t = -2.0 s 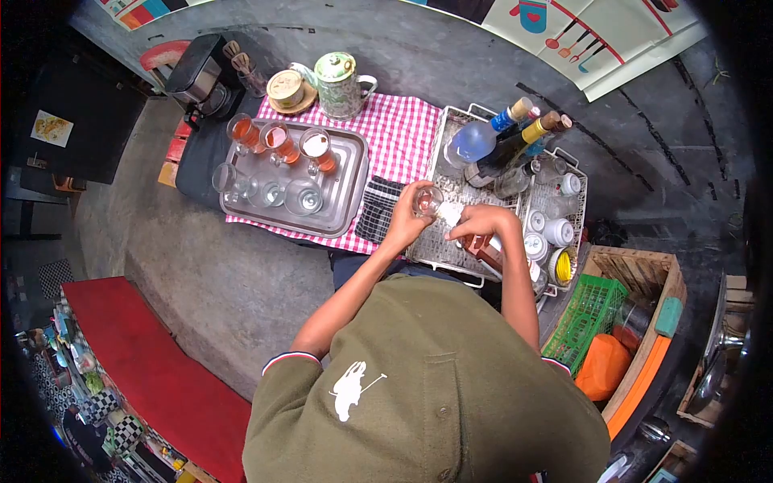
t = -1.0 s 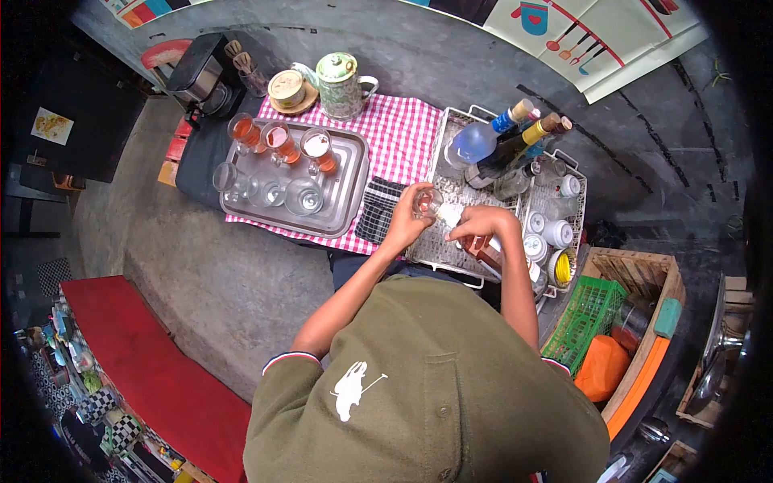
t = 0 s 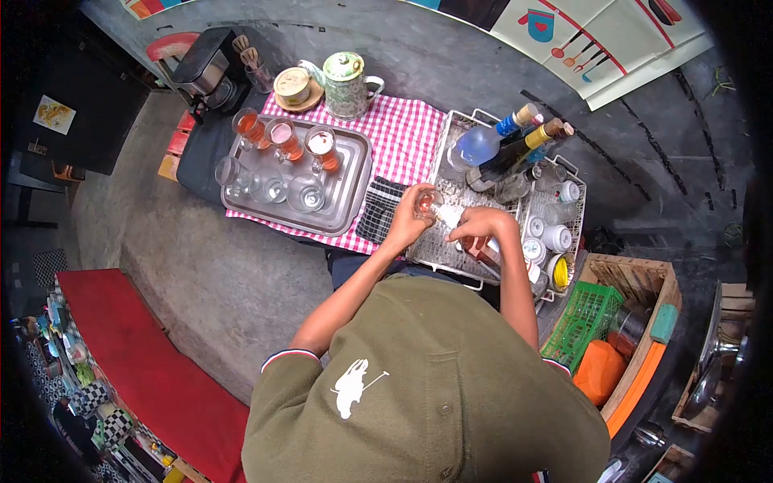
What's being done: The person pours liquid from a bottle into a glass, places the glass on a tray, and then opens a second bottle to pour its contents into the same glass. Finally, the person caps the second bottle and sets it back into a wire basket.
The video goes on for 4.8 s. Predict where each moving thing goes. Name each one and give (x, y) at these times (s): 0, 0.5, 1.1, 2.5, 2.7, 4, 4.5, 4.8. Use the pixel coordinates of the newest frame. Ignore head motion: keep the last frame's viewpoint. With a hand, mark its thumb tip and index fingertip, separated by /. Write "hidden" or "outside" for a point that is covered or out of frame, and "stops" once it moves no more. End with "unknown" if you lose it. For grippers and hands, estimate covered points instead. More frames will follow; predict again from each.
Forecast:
clear bottle with white neck label: (483, 248) (479, 245) (485, 233) (458, 196) stops
clear tumbler glass: (428, 204) (424, 200) (416, 183) (408, 183) (409, 184) (385, 188) (329, 170) (291, 161)
left hand: (430, 220)/(432, 188) (433, 218)/(430, 182) (430, 203)/(420, 165) (424, 201)/(413, 166) (423, 204)/(412, 166) (399, 206)/(378, 167) (337, 190)/(324, 154) (292, 181)/(291, 146)
right hand: (446, 240)/(464, 243) (445, 237)/(464, 240) (465, 204)/(475, 203) (456, 182)/(465, 171) (456, 182)/(468, 171) (397, 213)/(406, 169) (328, 190)/(340, 150) (285, 177)/(301, 142)

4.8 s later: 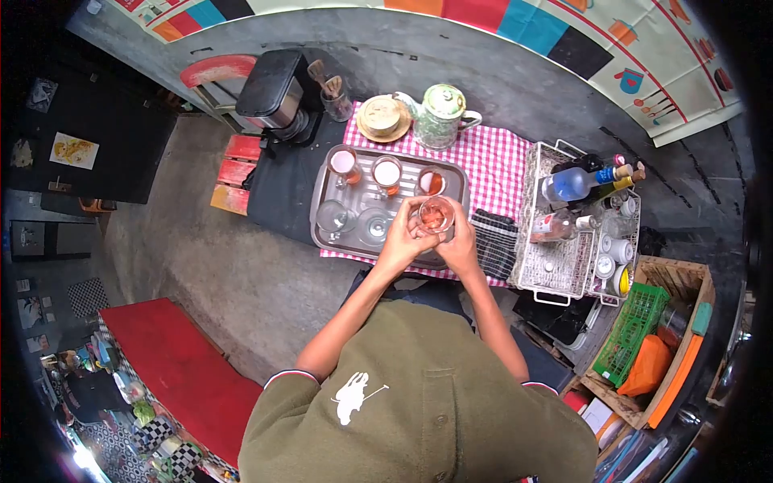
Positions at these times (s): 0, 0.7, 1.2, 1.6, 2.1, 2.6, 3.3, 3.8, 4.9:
clear tumbler glass: (434, 217) (382, 174) (371, 163) (370, 164) (370, 167) (362, 168) (352, 173) (346, 181) (347, 192)
glass mug of reddish drink: (344, 164) (341, 164) (350, 167) (350, 168) (346, 170) (339, 159) (344, 179) (346, 191) (357, 195)
left hand: (442, 240)/(429, 201) (340, 180)/(319, 141) (351, 179)/(337, 144) (351, 179)/(342, 146) (346, 179)/(335, 148) (338, 172)/(323, 133) (339, 200)/(324, 153) (343, 212)/(327, 165) (353, 218)/(335, 171)
right hand: (426, 233)/(441, 197) (365, 188)/(388, 158) (354, 174)/(377, 146) (352, 179)/(373, 152) (352, 185)/(375, 156) (343, 187)/(366, 154) (334, 197)/(363, 153) (331, 204)/(359, 162) (339, 211)/(354, 171)

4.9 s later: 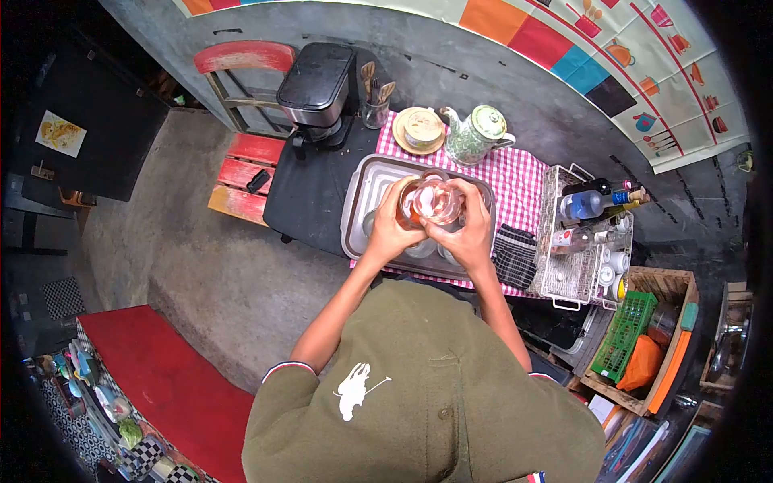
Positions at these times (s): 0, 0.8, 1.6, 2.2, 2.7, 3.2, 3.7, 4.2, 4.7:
clear tumbler glass: (440, 203) (436, 201) (435, 200) (437, 199) (435, 198) (435, 197) (451, 183) (468, 185) (470, 186)
glass mug of reddish drink: (414, 205) (412, 204) (410, 202) (411, 201) (410, 201) (409, 202) (410, 195) (397, 178) (384, 171)
left hand: (430, 228)/(415, 179) (431, 228)/(415, 179) (430, 225)/(414, 176) (429, 223)/(413, 175) (429, 223)/(413, 176) (426, 223)/(411, 175) (424, 217)/(406, 170) (413, 196)/(391, 155) (395, 187)/(379, 150)
right hand: (427, 221)/(450, 182) (426, 221)/(445, 181) (425, 218)/(442, 177) (425, 216)/(441, 176) (425, 215)/(440, 175) (421, 214)/(441, 174) (432, 202)/(462, 165) (451, 199)/(477, 169) (454, 198)/(481, 173)

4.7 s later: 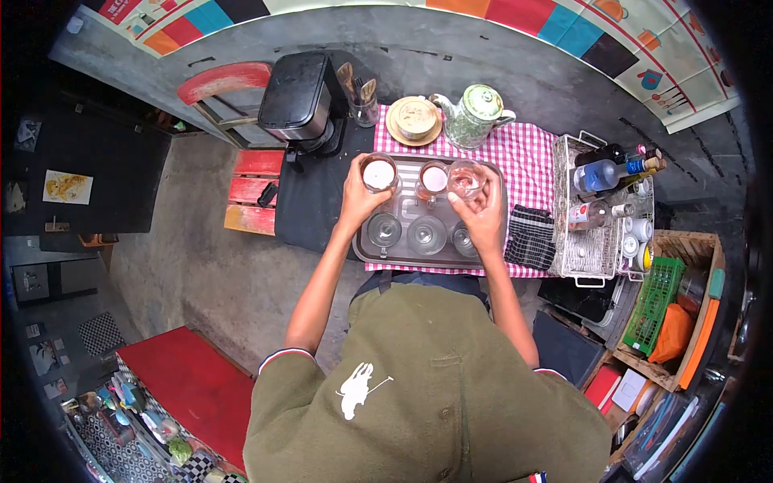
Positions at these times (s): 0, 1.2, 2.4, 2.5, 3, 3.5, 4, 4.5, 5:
clear tumbler glass: (466, 181) (459, 184) (469, 188) (471, 186) (483, 186) (489, 196) (497, 191) (505, 192) (503, 193)
glass mug of reddish drink: (434, 180) (434, 180) (434, 180) (434, 180) (434, 180) (435, 179) (439, 182) (446, 188) (459, 196)
left hand: (392, 190)/(370, 155) (395, 193)/(381, 156) (394, 186)/(367, 153) (402, 184)/(381, 158) (446, 201)/(422, 160) (447, 191)/(424, 162) (450, 196)/(428, 165) (465, 202)/(432, 168) (480, 214)/(449, 171)
right hand: (450, 197)/(476, 165) (445, 197)/(469, 170) (453, 202)/(478, 173) (456, 202)/(480, 173) (472, 202)/(491, 170) (479, 213)/(496, 180) (487, 208)/(507, 176) (492, 212)/(512, 175) (490, 213)/(508, 169)

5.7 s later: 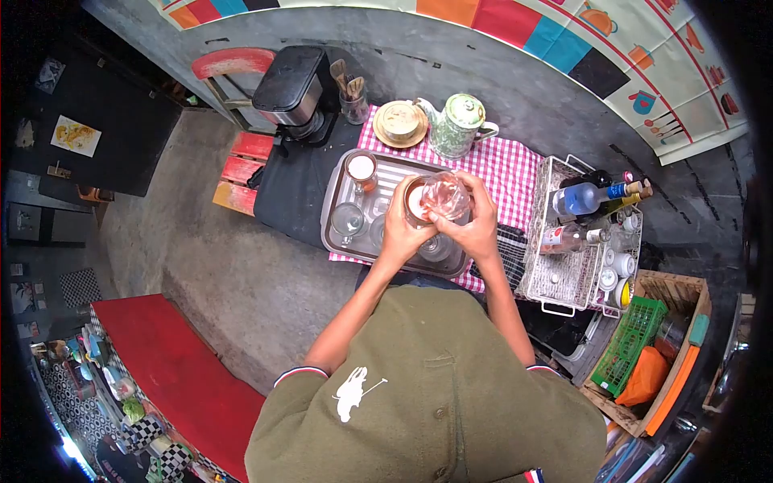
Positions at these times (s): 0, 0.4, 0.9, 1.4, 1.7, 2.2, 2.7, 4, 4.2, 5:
clear tumbler glass: (446, 197) (444, 199) (437, 197) (434, 194) (432, 193) (430, 192) (428, 192) (424, 190) (427, 188) (469, 177)
glass mug of reddish drink: (418, 202) (418, 201) (415, 201) (414, 200) (413, 198) (411, 198) (410, 198) (407, 194) (405, 193) (409, 178)
left hand: (443, 222)/(417, 178) (443, 220)/(416, 177) (439, 219)/(413, 176) (439, 218)/(413, 176) (437, 216)/(410, 174) (435, 216)/(409, 172) (432, 214)/(409, 172) (430, 211)/(407, 171) (432, 210)/(406, 170) (424, 196)/(402, 158)
right hand: (433, 215)/(455, 175) (430, 215)/(448, 175) (428, 214)/(441, 173) (426, 214)/(438, 172) (423, 213)/(435, 171) (420, 211)/(434, 170) (419, 212)/(430, 170) (416, 208)/(426, 166) (417, 206)/(430, 166) (453, 190)/(476, 159)

